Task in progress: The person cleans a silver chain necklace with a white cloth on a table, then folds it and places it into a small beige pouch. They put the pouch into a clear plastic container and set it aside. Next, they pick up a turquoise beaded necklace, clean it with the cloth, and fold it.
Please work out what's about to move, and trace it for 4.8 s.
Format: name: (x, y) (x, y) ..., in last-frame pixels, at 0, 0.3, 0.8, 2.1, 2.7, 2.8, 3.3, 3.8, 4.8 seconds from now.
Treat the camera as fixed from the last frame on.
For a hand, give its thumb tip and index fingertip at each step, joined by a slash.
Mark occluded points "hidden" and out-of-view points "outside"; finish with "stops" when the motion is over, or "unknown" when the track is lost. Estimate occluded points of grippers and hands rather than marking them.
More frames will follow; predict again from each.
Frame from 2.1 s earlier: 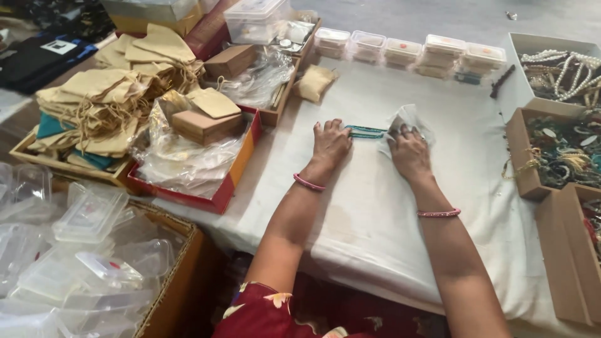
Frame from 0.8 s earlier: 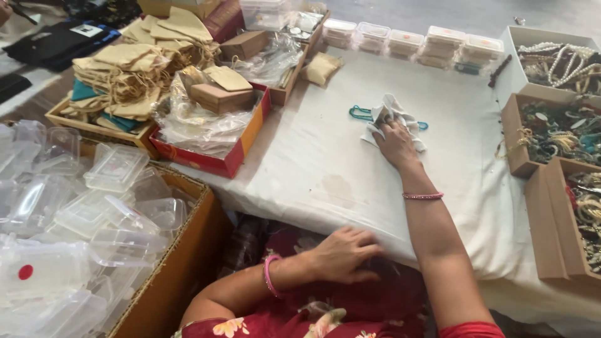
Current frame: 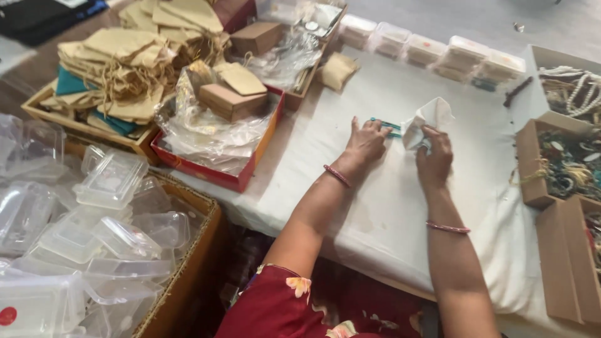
turquoise beaded necklace: (393, 130) (401, 131) (398, 133) (393, 141) (397, 142) (399, 141) (395, 140) (381, 139) (392, 138)
white cloth: (427, 122) (444, 124) (459, 116) (441, 115) (449, 126) (457, 125) (438, 134) (409, 127) (493, 143)
left hand: (378, 142)/(391, 126) (382, 138)/(385, 141) (382, 151)/(380, 149) (364, 137)/(363, 131) (366, 136)/(365, 132) (366, 137)/(366, 133) (364, 134)/(365, 132) (364, 134)/(359, 131) (368, 138)/(370, 135)
right hand: (425, 145)/(424, 127) (450, 143)/(445, 132) (446, 138)/(450, 117) (432, 131)/(438, 121) (438, 142)/(444, 136) (448, 142)/(455, 128) (438, 145)/(435, 144) (412, 148)/(404, 136) (428, 143)/(407, 133)

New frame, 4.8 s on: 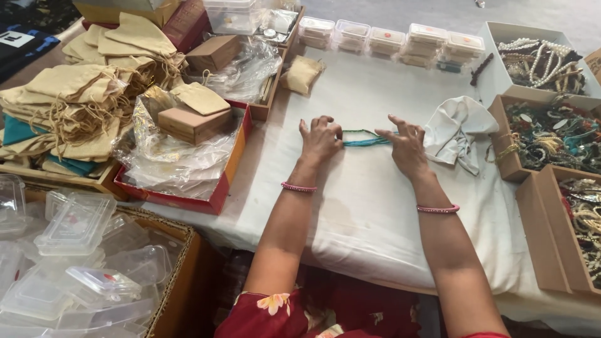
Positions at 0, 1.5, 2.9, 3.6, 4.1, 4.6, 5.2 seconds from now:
turquoise beaded necklace: (362, 140) (357, 138) (351, 142) (323, 131) (325, 129) (319, 132) (413, 117)
left hand: (340, 143)/(341, 139) (348, 139)/(348, 137) (332, 135)/(336, 133) (366, 143)/(367, 138) (365, 148)/(367, 143) (366, 140)/(358, 142) (427, 80)/(410, 86)
right hand: (398, 140)/(376, 133) (380, 139)/(381, 137) (373, 153)/(370, 151) (369, 148)/(373, 135) (370, 147)/(372, 134) (367, 149)/(372, 131) (423, 121)/(422, 121)

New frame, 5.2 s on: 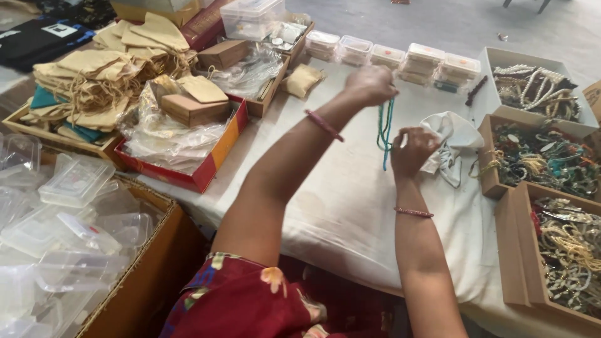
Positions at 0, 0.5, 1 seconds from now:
turquoise beaded necklace: (385, 127) (379, 144) (326, 139)
white cloth: (453, 143) (443, 138) (351, 122)
left hand: (399, 93)/(384, 97) (369, 109)/(360, 119) (304, 133)/(297, 131)
right hand: (401, 134)/(400, 134) (414, 145)/(437, 130) (355, 136)/(349, 128)

